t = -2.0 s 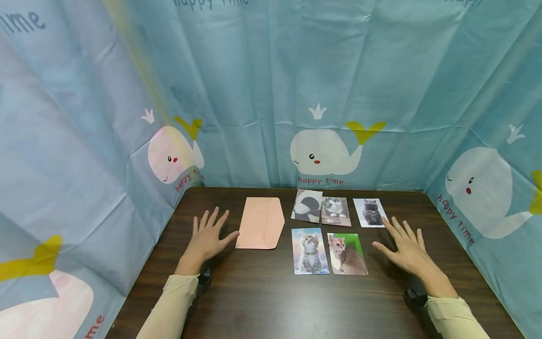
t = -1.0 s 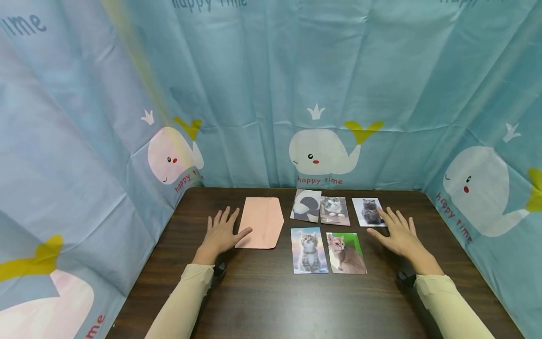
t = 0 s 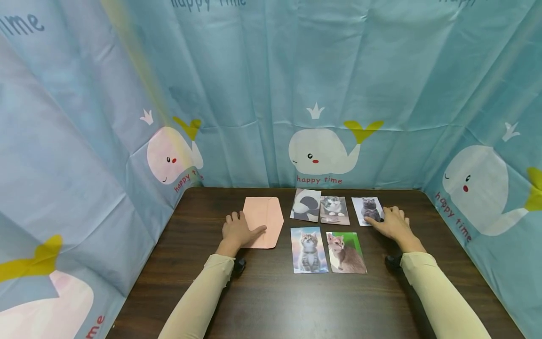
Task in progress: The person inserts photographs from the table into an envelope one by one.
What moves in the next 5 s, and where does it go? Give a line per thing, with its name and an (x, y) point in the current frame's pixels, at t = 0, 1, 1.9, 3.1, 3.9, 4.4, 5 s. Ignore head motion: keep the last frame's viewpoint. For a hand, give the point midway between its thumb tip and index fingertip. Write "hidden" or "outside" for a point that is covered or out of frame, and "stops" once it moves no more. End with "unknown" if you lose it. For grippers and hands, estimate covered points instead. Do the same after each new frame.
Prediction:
dark gray cat photo with white background: (368, 211) (368, 211) (369, 211) (348, 200) (307, 202) (292, 204) (283, 204)
right hand: (373, 213) (376, 221) (379, 217) (361, 205) (316, 207) (300, 208) (288, 209)

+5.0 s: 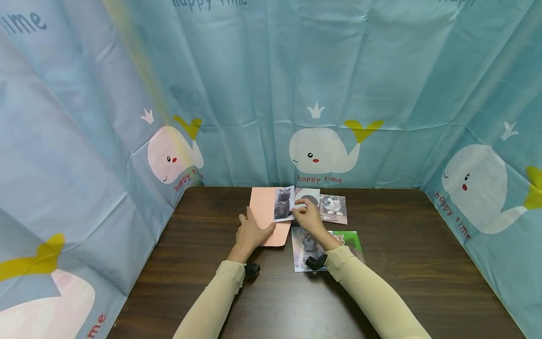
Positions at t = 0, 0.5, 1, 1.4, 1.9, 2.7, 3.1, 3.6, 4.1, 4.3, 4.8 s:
right hand: (288, 208) (281, 210) (276, 211) (273, 210) (272, 210) (296, 206) (319, 205) (337, 210) (336, 214) stops

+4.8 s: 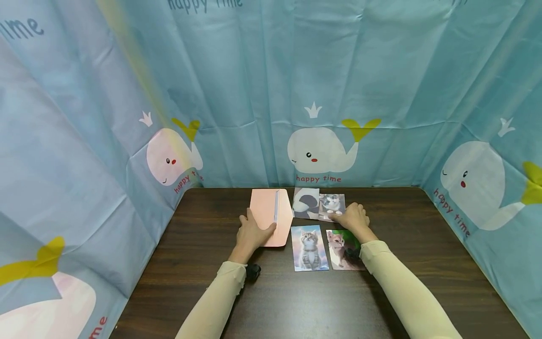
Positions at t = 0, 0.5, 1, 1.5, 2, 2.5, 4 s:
gray and white kitten photo: (332, 207) (332, 208) (336, 206) (332, 198) (312, 201) (298, 203) (284, 206)
right hand: (335, 215) (338, 213) (345, 209) (340, 203) (320, 206) (306, 209) (287, 209)

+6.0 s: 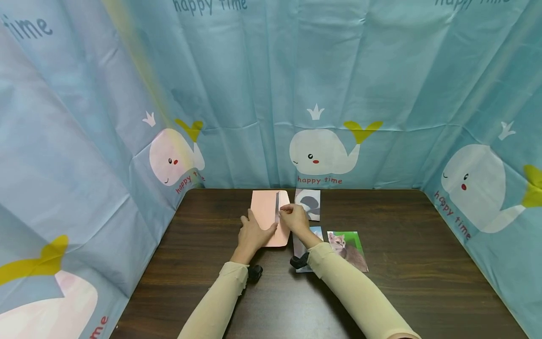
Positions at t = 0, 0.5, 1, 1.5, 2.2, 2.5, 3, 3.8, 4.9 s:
right hand: (275, 212) (291, 208) (308, 207) (312, 210) (309, 214) (309, 214) (308, 213) (309, 209) (310, 215)

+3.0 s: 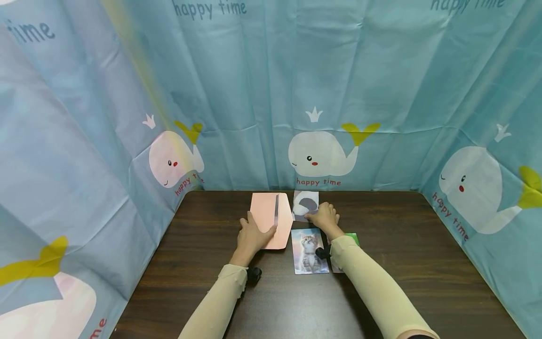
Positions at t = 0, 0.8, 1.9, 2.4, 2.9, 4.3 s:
black and white animal photo: (306, 205) (305, 206) (306, 206) (304, 205) (305, 205) (292, 211)

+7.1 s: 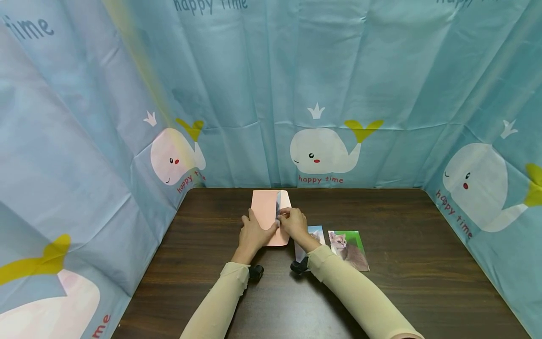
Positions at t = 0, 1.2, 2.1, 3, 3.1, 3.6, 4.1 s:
tan cat photo with green background: (349, 250) (349, 250) (349, 250) (345, 251) (345, 251) (345, 250) (345, 236)
right hand: (273, 214) (300, 220) (344, 241) (352, 257) (352, 257) (357, 252) (355, 234)

